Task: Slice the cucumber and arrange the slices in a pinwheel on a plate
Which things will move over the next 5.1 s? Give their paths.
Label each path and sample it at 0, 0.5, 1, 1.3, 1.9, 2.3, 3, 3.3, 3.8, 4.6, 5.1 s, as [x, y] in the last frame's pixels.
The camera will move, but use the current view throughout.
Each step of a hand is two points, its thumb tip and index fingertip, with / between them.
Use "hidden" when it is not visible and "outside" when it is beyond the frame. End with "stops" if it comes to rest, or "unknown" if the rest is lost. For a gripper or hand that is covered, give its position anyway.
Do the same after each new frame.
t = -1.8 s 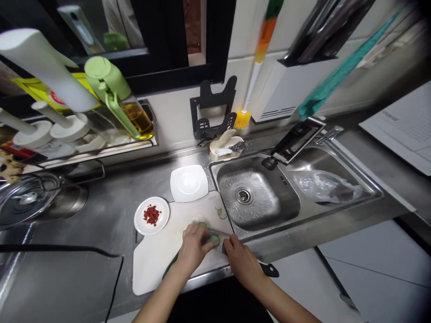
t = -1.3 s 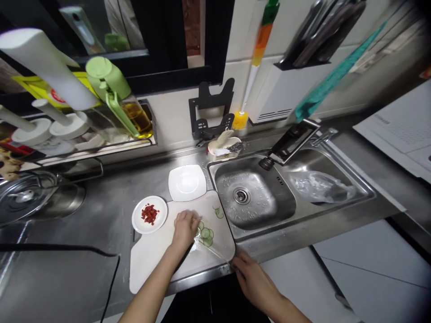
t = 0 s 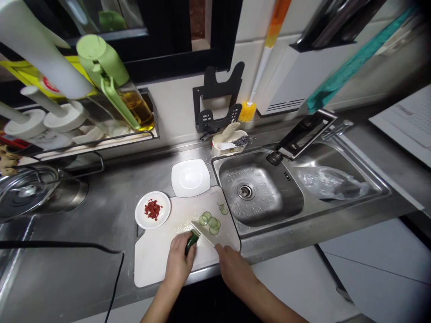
kitchen knife with black handle: [211, 241] [210, 247] [210, 250] [210, 249] [211, 247] [209, 245] [203, 240] [200, 237] [197, 233] [209, 245] [209, 246]
dark green cucumber: [182, 254] [181, 248] stops
right hand: [227, 259]/[217, 250] [230, 268]/[215, 254] [232, 271]/[215, 256] [231, 270]/[215, 255] [229, 269]/[215, 256] [226, 265]/[213, 253] [219, 257]/[209, 247] [214, 251]/[206, 245] [210, 244]/[202, 244] [228, 268]/[215, 254] [228, 268]/[215, 256]

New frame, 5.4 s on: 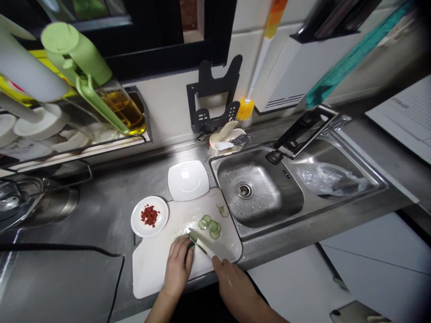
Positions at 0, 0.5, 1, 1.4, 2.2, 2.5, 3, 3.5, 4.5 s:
kitchen knife with black handle: [208, 250] [203, 244] [196, 238] [197, 237] [209, 249] [209, 249] [205, 245] [201, 239] [204, 234]
right hand: [227, 272]/[214, 259] [218, 262]/[209, 255] [208, 250]/[201, 248] [209, 250]/[202, 246] [228, 275]/[214, 261] [227, 274]/[214, 260] [220, 268]/[210, 256] [213, 257]/[205, 250] [216, 252]/[207, 241]

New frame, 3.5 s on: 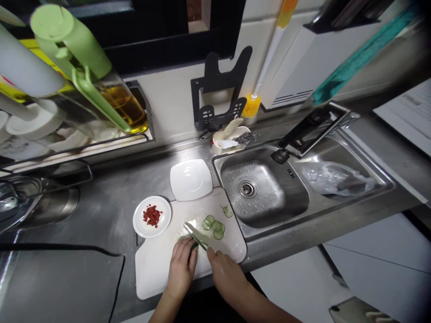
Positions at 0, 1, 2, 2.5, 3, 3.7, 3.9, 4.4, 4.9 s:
kitchen knife with black handle: [205, 240] [208, 235] [212, 255] [209, 251] [204, 245] [201, 240] [203, 240] [217, 248] [223, 242]
dark green cucumber: [183, 257] [184, 256] [183, 257] [183, 258] [183, 256] [184, 257] [182, 260] [140, 270] [141, 271]
left hand: [194, 250]/[197, 240] [193, 249]/[196, 240] [194, 250]/[195, 242] [194, 249]/[196, 241] [193, 249]/[196, 240] [194, 250]/[196, 239] [191, 256]/[192, 241] [147, 259]/[137, 248] [155, 255]/[135, 248]
right hand: [217, 259]/[209, 252] [220, 254]/[211, 242] [230, 274]/[218, 263] [225, 269]/[215, 260] [219, 260]/[210, 255] [213, 254]/[206, 249] [215, 254]/[207, 248] [230, 255]/[219, 248] [237, 246]/[224, 238]

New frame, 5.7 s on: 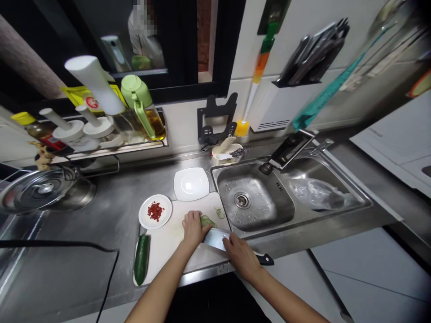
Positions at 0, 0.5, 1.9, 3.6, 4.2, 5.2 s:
kitchen knife with black handle: [228, 243] [232, 263] [199, 247] hidden [213, 259] [211, 256]
thin cucumber slice: hidden hidden [182, 232] [171, 230] stops
thin cucumber slice: hidden hidden hidden [194, 227] [196, 228] [188, 236]
left hand: [209, 224]/[201, 214] [205, 224]/[207, 218] [180, 238]/[178, 231] [167, 231]/[169, 230] [193, 227]/[197, 221] [184, 239]/[185, 232]
right hand: [233, 247]/[226, 245] [244, 274]/[234, 267] [213, 258]/[204, 247] unknown

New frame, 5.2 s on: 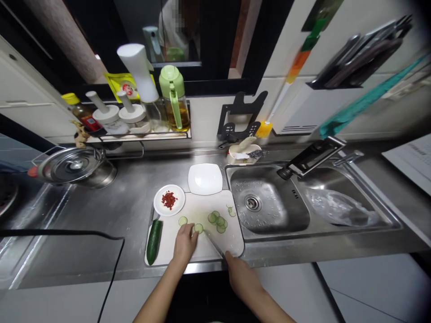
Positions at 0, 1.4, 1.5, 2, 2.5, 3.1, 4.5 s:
kitchen knife with black handle: [221, 251] [214, 245] [216, 250] [219, 253] [226, 261] [226, 261] [225, 256]
thin cucumber slice: [199, 229] [200, 230] [201, 232] [203, 235] [203, 235] [183, 221] [183, 221]
left hand: [195, 231]/[196, 224] [196, 233]/[197, 227] [196, 233]/[197, 228] [197, 235]/[199, 231] [197, 233]/[199, 235] [180, 220]/[182, 221] [210, 220]/[209, 219]
right hand: [238, 268]/[225, 254] [226, 263]/[217, 248] [229, 267]/[220, 252] [234, 273]/[223, 255] [248, 285]/[232, 266] [247, 283]/[231, 265] [245, 280]/[231, 261]

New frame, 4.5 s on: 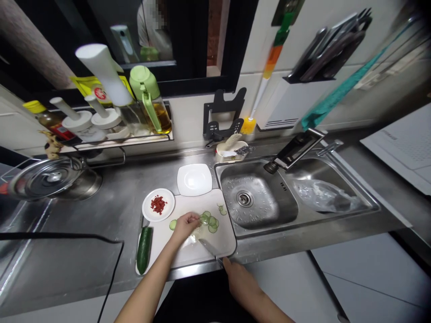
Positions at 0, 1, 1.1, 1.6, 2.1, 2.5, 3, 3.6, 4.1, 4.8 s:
kitchen knife with black handle: [217, 255] [217, 256] [217, 255] [217, 255] [217, 255] [216, 254] [212, 249] [202, 241] [200, 240] [206, 247]
thin cucumber slice: [204, 219] [204, 218] [204, 218] [205, 217] [207, 217] [195, 224] [190, 226] [190, 225] [189, 225] [183, 223]
left hand: [200, 220]/[199, 220] [203, 211]/[204, 206] [201, 217]/[202, 211] [201, 221]/[205, 216] [205, 221]/[207, 221] [193, 222]/[194, 224] [185, 227]/[188, 228] [184, 225]/[186, 226] [184, 225]/[187, 226] [179, 225]/[181, 226]
right hand: [237, 276]/[223, 259] [237, 278]/[223, 261] [237, 277]/[223, 260] [238, 278]/[223, 259] [237, 277]/[223, 260] [237, 275]/[223, 259] [229, 268]/[218, 250] [214, 260]/[206, 242] [212, 258]/[204, 242] unknown

